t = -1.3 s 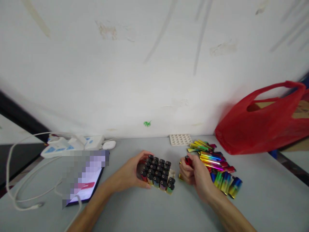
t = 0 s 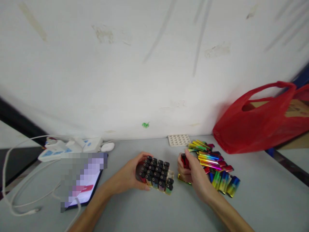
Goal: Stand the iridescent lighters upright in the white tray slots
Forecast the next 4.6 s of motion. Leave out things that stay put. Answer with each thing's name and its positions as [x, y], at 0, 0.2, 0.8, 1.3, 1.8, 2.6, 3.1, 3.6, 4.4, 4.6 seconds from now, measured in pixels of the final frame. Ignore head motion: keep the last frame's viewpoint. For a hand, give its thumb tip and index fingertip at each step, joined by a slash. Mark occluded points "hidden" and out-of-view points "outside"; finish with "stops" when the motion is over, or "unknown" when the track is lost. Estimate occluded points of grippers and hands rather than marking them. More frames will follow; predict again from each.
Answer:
white tray filled with lighters: [157, 175] [157, 175] [156, 175] [157, 175] [157, 175] [158, 175] [157, 174] [160, 166] [159, 168] [158, 170]
red iridescent lighter: [185, 161] [183, 160] [174, 171] [172, 175] [172, 174] [171, 176] [171, 177] hidden hidden hidden
green-gold iridescent lighter: hidden hidden hidden [191, 155] [191, 155] [182, 159] [177, 164] [183, 154] [187, 158] [184, 160]
left hand: [151, 194]/[154, 160] [151, 194]/[154, 161] [150, 194]/[154, 161] [151, 195]/[154, 162] [151, 193]/[154, 161] [151, 193]/[154, 161] [150, 189]/[152, 157] [152, 179]/[149, 146] [162, 192]/[149, 142] [155, 198]/[150, 143]
right hand: [183, 149]/[184, 169] [182, 150]/[175, 156] [175, 162]/[175, 171] [173, 177]/[171, 179] [169, 177]/[169, 179] [187, 161]/[181, 158] [175, 164]/[176, 163] [177, 154]/[180, 159] [185, 145]/[179, 155] [181, 149]/[178, 160]

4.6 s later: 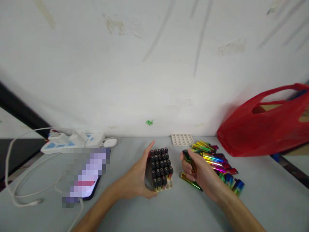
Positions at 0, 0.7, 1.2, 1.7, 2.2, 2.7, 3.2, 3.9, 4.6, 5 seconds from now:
green-gold iridescent lighter: [189, 160] [192, 161] [188, 162] [188, 163] [186, 163] [179, 172] [173, 183] [169, 183] stops
magenta-gold iridescent lighter: [218, 169] [218, 169] [218, 169] [218, 169] [218, 169] [218, 169] [218, 169] [218, 169] [210, 165] [209, 166]
right hand: [186, 148]/[182, 160] [187, 150]/[196, 170] [184, 152]/[191, 172] [183, 153]/[190, 172] [185, 151]/[181, 168] [177, 168]/[174, 168] [171, 189]/[167, 182] [172, 172]/[171, 172] [215, 168]/[213, 168] [214, 166]/[211, 167]

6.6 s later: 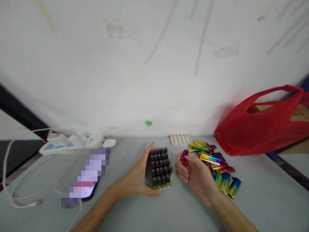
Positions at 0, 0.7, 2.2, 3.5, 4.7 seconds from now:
magenta-gold iridescent lighter: [185, 158] [185, 166] [177, 163] [172, 179] [172, 179]
right hand: [183, 155]/[181, 162] [181, 159]/[187, 174] [178, 160]/[176, 168] [177, 160]/[177, 164] [177, 176]/[186, 175]

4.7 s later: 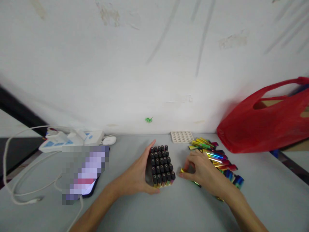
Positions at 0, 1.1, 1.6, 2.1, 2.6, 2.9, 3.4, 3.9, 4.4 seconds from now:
white tray filled with lighters: [162, 166] [162, 167] [162, 166] [162, 166] [161, 160] [160, 157] [159, 157] [158, 150] [159, 140]
green-gold iridescent lighter: [190, 178] [189, 155] [189, 155] [187, 161] [186, 156] stops
left hand: [161, 196]/[156, 141] [160, 194]/[156, 141] [160, 195]/[155, 141] [160, 196]/[153, 140] [163, 184]/[149, 137] [166, 174]/[145, 136] [159, 173]/[142, 133] [156, 163]/[143, 133] [150, 150]/[139, 132]
right hand: [178, 173]/[187, 173] [187, 153]/[184, 150] [188, 153]/[185, 151] [180, 158]/[175, 156] [171, 168]/[170, 148] [157, 178]/[163, 144] [164, 172]/[174, 142] [166, 163]/[174, 137] [166, 149]/[172, 125]

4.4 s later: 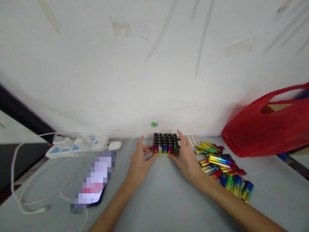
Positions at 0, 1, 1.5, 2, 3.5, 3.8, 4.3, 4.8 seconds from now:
white tray filled with lighters: [165, 144] [163, 137] stops
empty white slotted tray: [191, 140] [186, 140] [184, 136] [174, 164] [170, 178] stops
yellow-green iridescent lighter: hidden hidden hidden [196, 143] [189, 146] [189, 146] [189, 148] [191, 150]
left hand: [156, 154]/[145, 136] [155, 158]/[152, 150] [155, 162]/[154, 155] [183, 199]/[170, 152] [165, 172]/[168, 156] stops
right hand: [172, 153]/[178, 129] [186, 147]/[184, 144] [183, 141]/[183, 142] [170, 174]/[174, 179] [193, 153]/[188, 152] [193, 153]/[187, 151] [196, 153]/[187, 144] [191, 156]/[192, 157]

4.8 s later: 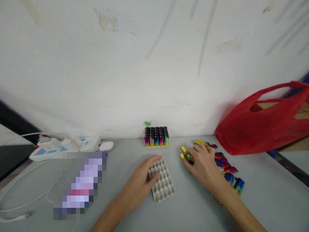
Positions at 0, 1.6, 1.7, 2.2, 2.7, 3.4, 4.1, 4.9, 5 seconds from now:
empty white slotted tray: [161, 180] [169, 198] [169, 196] [170, 187] [170, 191] stops
green-gold iridescent lighter: [188, 159] [182, 163] [181, 166] [181, 162] [184, 158] [183, 163] [186, 164] [183, 166] [183, 166]
left hand: [158, 174]/[162, 159] [164, 179]/[163, 161] [163, 178]/[162, 160] [164, 174]/[158, 155] [163, 175]/[157, 156] stops
right hand: [184, 156]/[185, 157] [172, 164]/[173, 170] [171, 168]/[173, 175] [169, 164]/[173, 171] [178, 154]/[176, 162] [179, 153]/[186, 173] [180, 157]/[187, 174] [178, 160]/[185, 176] [178, 160]/[185, 176]

